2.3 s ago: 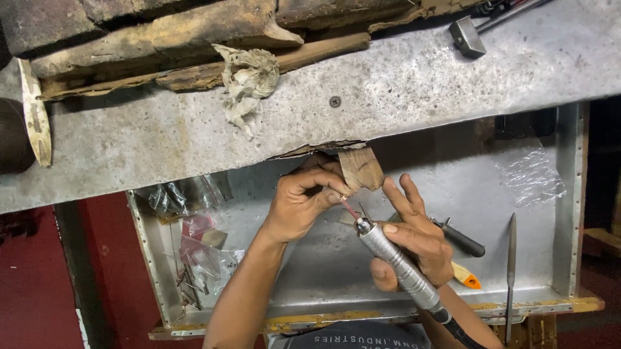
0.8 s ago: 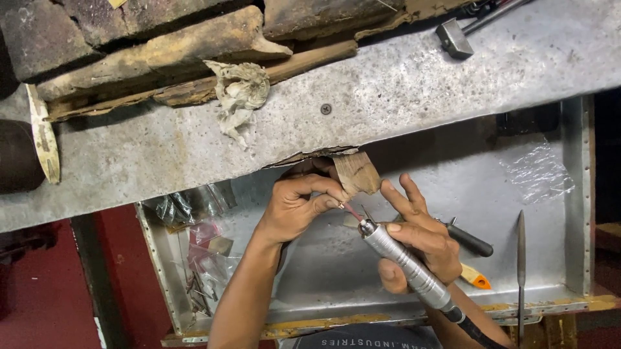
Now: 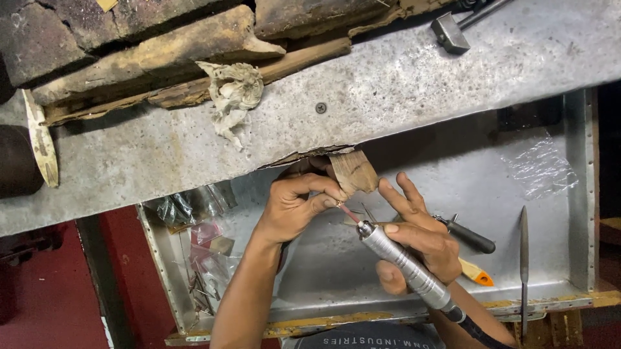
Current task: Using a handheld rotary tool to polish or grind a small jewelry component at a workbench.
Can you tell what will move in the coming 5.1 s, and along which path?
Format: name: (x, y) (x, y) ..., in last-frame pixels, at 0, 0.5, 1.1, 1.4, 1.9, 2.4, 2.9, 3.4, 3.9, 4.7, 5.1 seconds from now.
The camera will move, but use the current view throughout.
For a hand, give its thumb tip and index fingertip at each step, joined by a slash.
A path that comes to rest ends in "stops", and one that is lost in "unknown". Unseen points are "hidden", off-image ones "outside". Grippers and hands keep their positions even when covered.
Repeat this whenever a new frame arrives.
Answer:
silver rotary tool handpiece: (406, 266) (406, 266) (404, 266) (405, 272) (400, 266) (405, 266) (406, 267) (403, 267) (395, 264) stops
right hand: (383, 267)/(389, 232) (383, 264)/(389, 231) (382, 265)/(387, 231) (386, 272)/(387, 236) (385, 263)/(387, 228) (391, 262)/(392, 232) (391, 266)/(391, 233) (390, 265)/(393, 233) (378, 260)/(385, 228) (376, 266)/(379, 225) (373, 264)/(379, 225)

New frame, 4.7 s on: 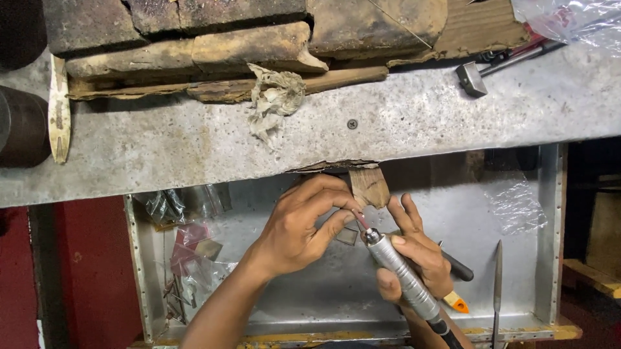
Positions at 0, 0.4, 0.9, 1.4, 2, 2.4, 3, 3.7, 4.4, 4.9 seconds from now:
silver rotary tool handpiece: (403, 276) (400, 277) (408, 280) (409, 273) (400, 273) (399, 273) (397, 274) (421, 271) (429, 278) (425, 280)
small gold jewelry piece: (356, 212) (356, 214) (357, 216) (356, 214) (355, 206) (355, 206) (353, 208) (359, 224) (373, 255) (351, 224)
left hand: (349, 213)/(355, 205) (350, 214)/(356, 205) (347, 213)/(356, 207) (352, 215)/(355, 207) (354, 212)/(353, 214) (353, 212)/(353, 211) (352, 213)/(357, 213) (355, 229)/(358, 230) (378, 262)/(370, 237) (350, 228)/(352, 217)
right hand: (385, 278)/(391, 238) (382, 275)/(391, 238) (393, 280)/(395, 245) (392, 273)/(404, 240) (376, 272)/(397, 241) (376, 272)/(395, 241) (375, 271)/(394, 242) (393, 277)/(414, 248) (387, 259)/(416, 257) (414, 295)/(415, 247)

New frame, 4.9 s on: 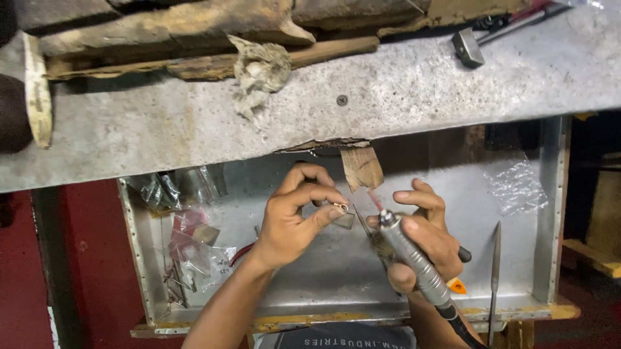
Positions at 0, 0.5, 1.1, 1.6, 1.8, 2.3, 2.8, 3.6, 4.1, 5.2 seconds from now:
silver rotary tool handpiece: (415, 261) (395, 257) (394, 255) (387, 255) (388, 253) (386, 254) (394, 255) (398, 260) (394, 261) (392, 260)
small gold jewelry piece: (343, 207) (342, 195) stops
left hand: (341, 211)/(344, 199) (345, 200)/(350, 191) stops
right hand: (404, 276)/(406, 228) (377, 256)/(383, 220) (377, 253)/(385, 222) (365, 260)/(377, 222) (365, 257)/(380, 220) (362, 256)/(378, 221) (374, 254)/(384, 219) (380, 261)/(386, 224) (377, 264)/(384, 222) (375, 264)/(384, 223)

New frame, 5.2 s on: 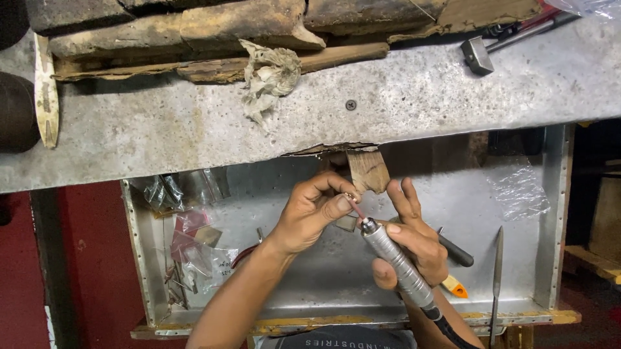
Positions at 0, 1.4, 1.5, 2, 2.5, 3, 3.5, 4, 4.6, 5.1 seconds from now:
silver rotary tool handpiece: (399, 265) (422, 261) (422, 261) (406, 266) (405, 266) (405, 266) (403, 267) (403, 267) (402, 266) (398, 267)
small gold jewelry piece: (349, 197) (371, 232) (371, 233) (352, 199) stops
left hand: (351, 201)/(354, 196) (365, 233)/(368, 225) (365, 235)/(366, 224) (349, 204)/(350, 196) (350, 204)/(351, 196) (351, 203)/(351, 195) (351, 202)/(352, 193) (350, 203)/(353, 198) stops
right hand: (381, 269)/(391, 227) (384, 239)/(410, 238) (384, 239)/(409, 239) (390, 258)/(394, 231) (389, 260)/(394, 232) (390, 259)/(394, 233) (387, 260)/(391, 233) (387, 262)/(390, 232) (384, 259)/(390, 228) (381, 259)/(389, 232)

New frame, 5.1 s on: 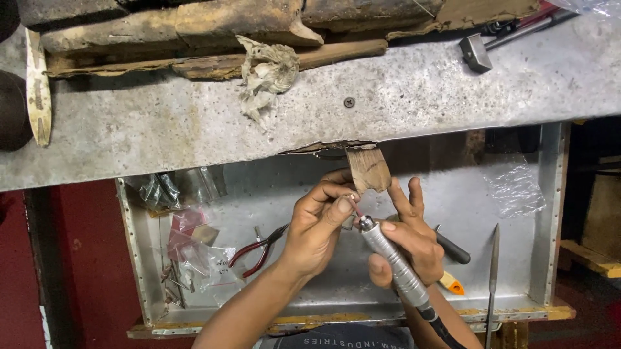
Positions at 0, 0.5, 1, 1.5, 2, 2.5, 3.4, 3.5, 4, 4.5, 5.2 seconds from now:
silver rotary tool handpiece: (395, 265) (395, 266) (401, 264) (423, 259) (430, 268) (445, 260) (458, 267) (452, 269) (447, 260) (440, 258) (438, 258)
small gold jewelry piece: (349, 198) (349, 197) (351, 198) (362, 222) (359, 180) (376, 221) (350, 199) (356, 196) (359, 196) (367, 197) hidden
left hand: (346, 202)/(354, 196) (347, 204)/(352, 200) (348, 203)/(354, 200) (357, 222)/(355, 215) (357, 183)/(353, 179) (374, 231)/(376, 223) (354, 199)/(357, 189) (359, 198)/(362, 187) (356, 194)/(366, 187) (365, 193)/(372, 187) (365, 190)/(369, 185)
right hand: (379, 257)/(386, 229) (377, 260)/(383, 229) (385, 255)/(390, 228) (394, 252)/(414, 236) (403, 260)/(414, 226) (395, 241)/(423, 233) (429, 255)/(435, 218) (421, 255)/(428, 226) (418, 249)/(416, 223) (409, 242)/(409, 220) (407, 241)/(407, 219)

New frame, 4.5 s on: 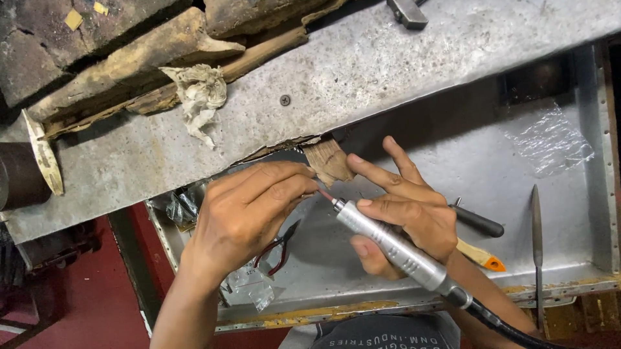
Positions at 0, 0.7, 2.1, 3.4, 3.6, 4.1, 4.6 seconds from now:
silver rotary tool handpiece: (394, 246) (393, 246) (413, 251) (412, 256) (451, 258) (439, 308) (436, 265)
small gold jewelry piece: (310, 194) hidden hidden hidden (318, 242) (348, 270) (356, 248)
left hand: (307, 190)/(315, 183) (305, 187)/(312, 181) (305, 187)/(312, 184) (304, 190)/(307, 187) (314, 239)/(317, 229) (358, 274)/(353, 267) (339, 250)/(338, 242)
right hand: (358, 234)/(359, 211) (356, 234)/(359, 209) (381, 240)/(379, 213) (372, 250)/(375, 218) (420, 271)/(426, 223) (372, 281)/(402, 291) (367, 263)/(393, 234)

